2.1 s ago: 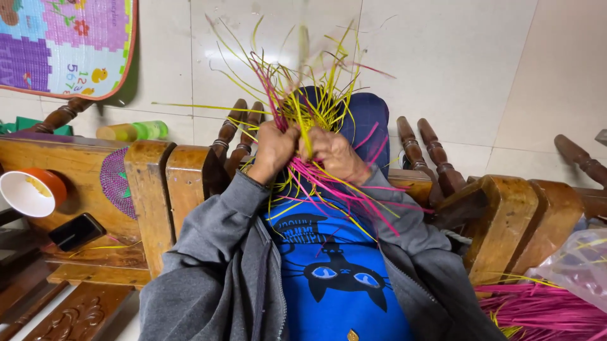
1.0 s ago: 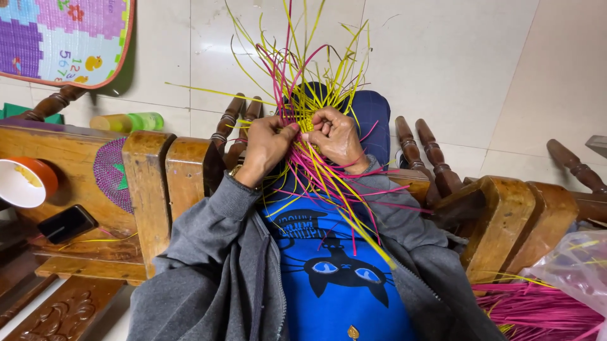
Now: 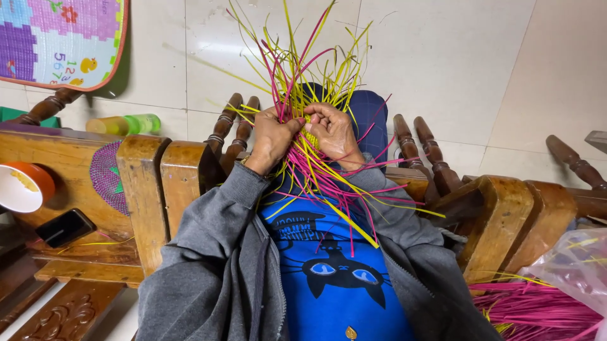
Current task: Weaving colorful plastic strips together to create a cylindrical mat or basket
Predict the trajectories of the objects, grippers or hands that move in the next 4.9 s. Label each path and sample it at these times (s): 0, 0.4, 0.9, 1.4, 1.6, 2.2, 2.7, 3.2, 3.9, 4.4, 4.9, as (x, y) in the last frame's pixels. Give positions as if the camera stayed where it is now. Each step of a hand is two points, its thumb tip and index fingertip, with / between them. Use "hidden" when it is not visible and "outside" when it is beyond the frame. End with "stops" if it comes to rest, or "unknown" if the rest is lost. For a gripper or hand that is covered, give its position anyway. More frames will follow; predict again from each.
left hand: (305, 119)/(302, 115) (306, 120)/(305, 111) (310, 115)/(298, 116) (302, 122)/(296, 115) (296, 120)/(293, 120) (289, 118)/(289, 123) (285, 119)/(294, 123) (292, 122)/(294, 126) (301, 125)/(298, 128) (298, 123)/(297, 129) (296, 123)/(296, 128)
right hand: (308, 124)/(305, 111) (306, 125)/(305, 117) (255, 173)/(256, 170) (315, 127)/(317, 116) (312, 138)/(309, 122) (299, 127)/(301, 115) (299, 129)/(290, 126) (299, 113)/(299, 109) (305, 109)/(301, 114) (310, 114)/(310, 113) (302, 117)/(304, 118)

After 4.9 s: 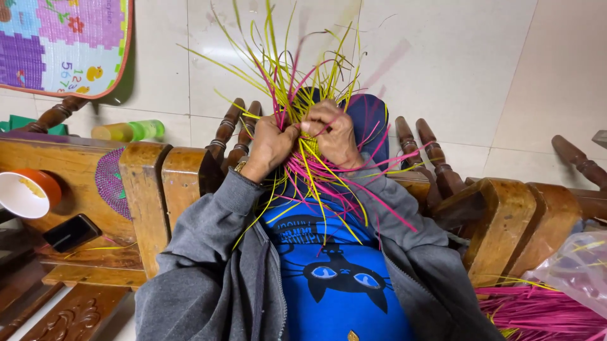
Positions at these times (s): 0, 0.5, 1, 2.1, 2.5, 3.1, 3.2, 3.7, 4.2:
yellow and pink woven strip basket: (307, 142) (312, 137) (312, 140) (313, 139) (310, 137) (295, 139) (294, 143) (300, 139) (298, 147)
left hand: (296, 127)/(295, 132) (301, 125)/(300, 136) (301, 126)/(299, 129) (308, 128)/(304, 133) (297, 133)/(294, 134) (277, 127)/(284, 128) (280, 132)/(285, 132) (291, 132)/(290, 136) (282, 138)/(285, 141)
right hand: (300, 122)/(302, 122) (321, 142)/(320, 145) (330, 112)/(318, 118) (316, 160)/(319, 163) (299, 177)/(304, 170) (293, 135)/(295, 128) (290, 138)/(283, 127) (304, 142)/(297, 142) (293, 151)/(296, 136)

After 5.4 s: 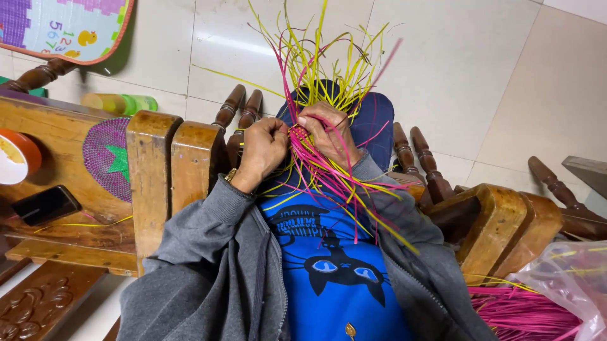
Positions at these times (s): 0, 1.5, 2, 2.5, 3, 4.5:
left hand: (281, 130)/(289, 129) (288, 126)/(291, 130) (253, 136)/(253, 137) (290, 134)/(283, 133) (283, 129)/(285, 132) (290, 132)/(295, 130)
right hand: (300, 117)/(298, 119) (295, 115)/(292, 113) (298, 115)/(294, 117) (293, 119)/(292, 120) (294, 119)/(294, 122) (295, 129)/(288, 125)

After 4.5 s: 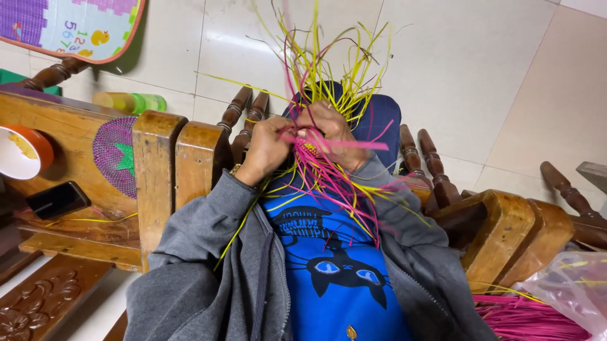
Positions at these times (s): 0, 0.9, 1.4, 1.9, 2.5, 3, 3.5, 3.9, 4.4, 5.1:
yellow and pink woven strip basket: (307, 144) (311, 141) (311, 141) (319, 140) (317, 139) (318, 139) (319, 140) (320, 141) (324, 136) (310, 137)
left hand: (293, 132)/(299, 131) (302, 124)/(309, 128) (304, 117)/(308, 119) (305, 125)/(311, 125) (306, 123)/(310, 120) (306, 126)/(313, 127) (304, 122)/(310, 126) (306, 123)/(309, 127) (308, 133)/(300, 134) (291, 126)/(296, 132)
right hand: (297, 130)/(290, 126) (310, 129)/(304, 128) (309, 125)/(305, 124) (312, 107)/(310, 106) (311, 125)/(308, 116) (314, 125)/(318, 119) (317, 123)/(308, 119) (316, 123)/(308, 125) (272, 203)/(262, 199) (310, 130)/(304, 120)

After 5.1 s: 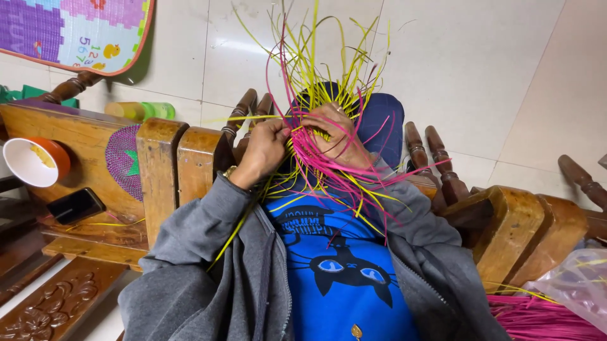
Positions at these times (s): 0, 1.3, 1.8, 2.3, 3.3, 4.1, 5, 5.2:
yellow and pink woven strip basket: (308, 138) (311, 143) (311, 142) (315, 137) (319, 140) (320, 130) (318, 141) (314, 142)
left hand: (290, 127)/(295, 133) (295, 129)/(302, 131) (294, 127)/(300, 129) (298, 121)/(304, 120) (309, 129)/(308, 126) (324, 96)/(324, 103) (308, 105)/(305, 109) (303, 126)/(304, 129)
right hand: (307, 131)/(300, 121) (308, 126)/(299, 130) (305, 132)/(298, 135) (301, 116)/(298, 117) (310, 113)/(310, 119) (301, 100)/(303, 93) (307, 131)/(306, 126) (318, 150)/(312, 147)

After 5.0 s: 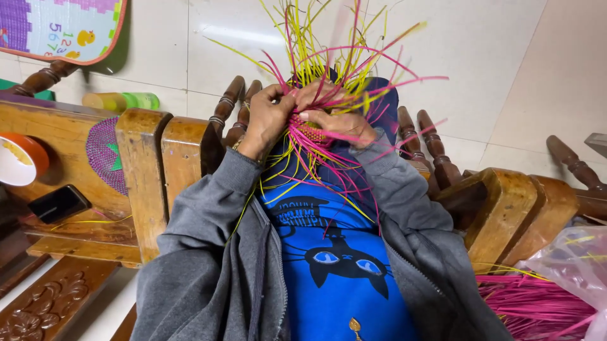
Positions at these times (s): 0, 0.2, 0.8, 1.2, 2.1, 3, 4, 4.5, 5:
yellow and pink woven strip basket: (309, 128) (305, 129) (302, 130) (300, 127) (298, 120) (302, 127) (302, 126) (298, 123) (297, 122)
left hand: (297, 90)/(295, 95) (293, 113)/(294, 116) (292, 130)/(294, 132) (289, 119)/(294, 127) (293, 123)/(295, 121) (288, 115)/(297, 119) (292, 125)/(294, 126) (297, 125)/(294, 129) (292, 126)/(289, 129)
right hand: (298, 118)/(296, 113) (309, 138)/(303, 134) (303, 113)/(289, 109) (302, 127)/(303, 125) (298, 125)/(295, 107) (290, 110)/(281, 106) (282, 97)/(278, 97) (274, 94)/(275, 95) (273, 91)/(274, 93)

